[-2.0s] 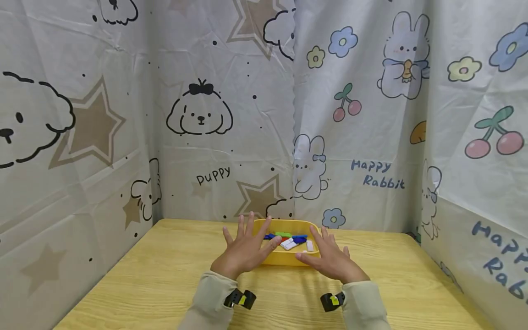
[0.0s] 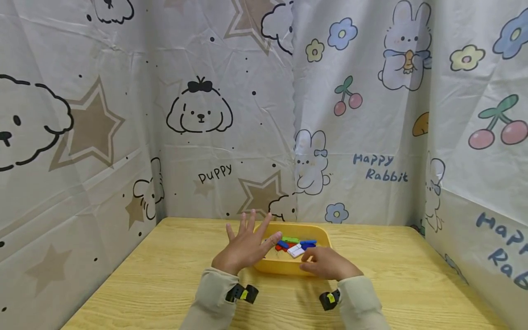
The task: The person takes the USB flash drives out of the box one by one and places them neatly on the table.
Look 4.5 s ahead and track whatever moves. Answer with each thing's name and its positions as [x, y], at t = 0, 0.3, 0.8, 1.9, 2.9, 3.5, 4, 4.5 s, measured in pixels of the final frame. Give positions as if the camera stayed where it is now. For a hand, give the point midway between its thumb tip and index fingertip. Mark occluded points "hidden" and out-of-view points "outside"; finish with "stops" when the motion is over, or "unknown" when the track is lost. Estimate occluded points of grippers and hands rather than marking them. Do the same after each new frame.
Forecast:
left hand: [270, 221] [267, 223] [251, 223] [254, 237] stops

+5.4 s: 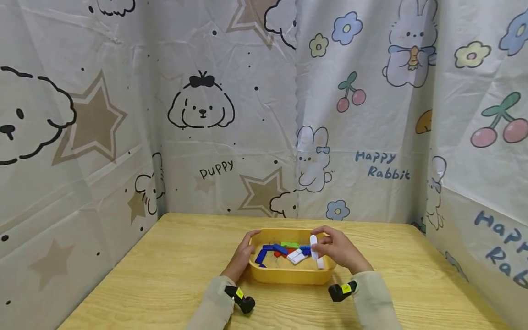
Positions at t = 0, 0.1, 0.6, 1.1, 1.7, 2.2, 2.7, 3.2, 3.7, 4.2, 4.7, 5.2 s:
white USB drive with rounded ends: [314, 247] [315, 244] [299, 282] [294, 300] [293, 304] stops
right hand: [305, 237] [303, 235] [287, 272] [284, 292] [283, 295] [284, 302] [286, 302] [292, 262] [298, 256] [299, 259] stops

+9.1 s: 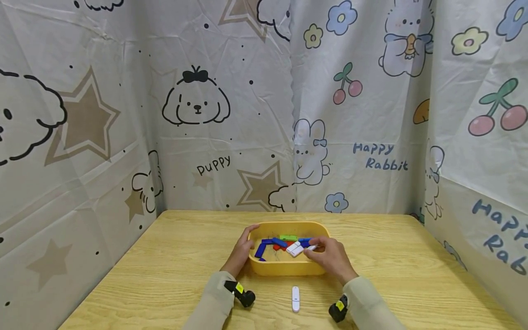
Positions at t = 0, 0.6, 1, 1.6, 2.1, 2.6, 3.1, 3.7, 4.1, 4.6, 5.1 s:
white rectangular USB drive: [311, 248] [317, 239] [319, 237] [304, 267] [309, 291] [311, 299] stops
right hand: [300, 244] [305, 237] [304, 235] [294, 263] [299, 287] [301, 292] [300, 296] [298, 295] [298, 292] [296, 264] [292, 248]

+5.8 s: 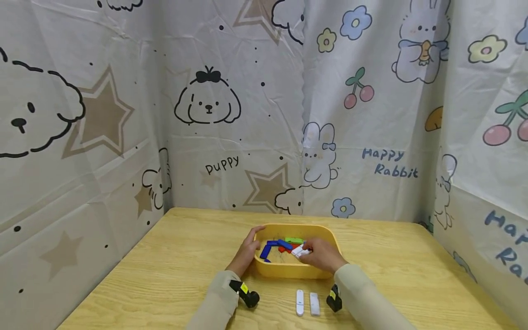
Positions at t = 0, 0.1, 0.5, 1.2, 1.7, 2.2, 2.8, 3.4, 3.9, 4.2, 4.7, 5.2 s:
white rectangular USB drive: [303, 253] [303, 253] [298, 254] hidden hidden hidden [306, 259] [304, 249] [305, 243] [306, 242] [307, 238] [296, 250]
right hand: [294, 252] [293, 252] [292, 253] [296, 258] [296, 257] [297, 256] [298, 256] [293, 247] [295, 241] [296, 240] [298, 234] [285, 251]

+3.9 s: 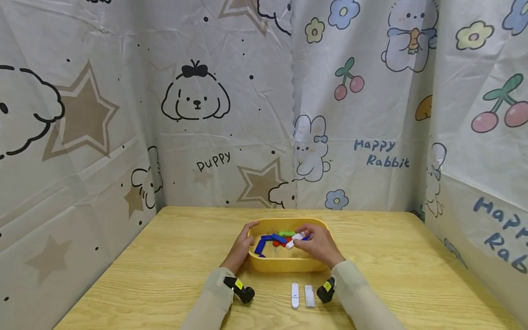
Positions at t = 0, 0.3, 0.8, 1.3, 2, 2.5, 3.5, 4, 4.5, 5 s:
white rectangular USB drive: [299, 237] [300, 236] [300, 232] [288, 245] [285, 278] [281, 289] [280, 294] stops
right hand: [288, 236] [290, 235] [291, 229] [278, 246] [276, 280] [272, 285] [270, 290] [270, 292] [268, 292] [266, 285]

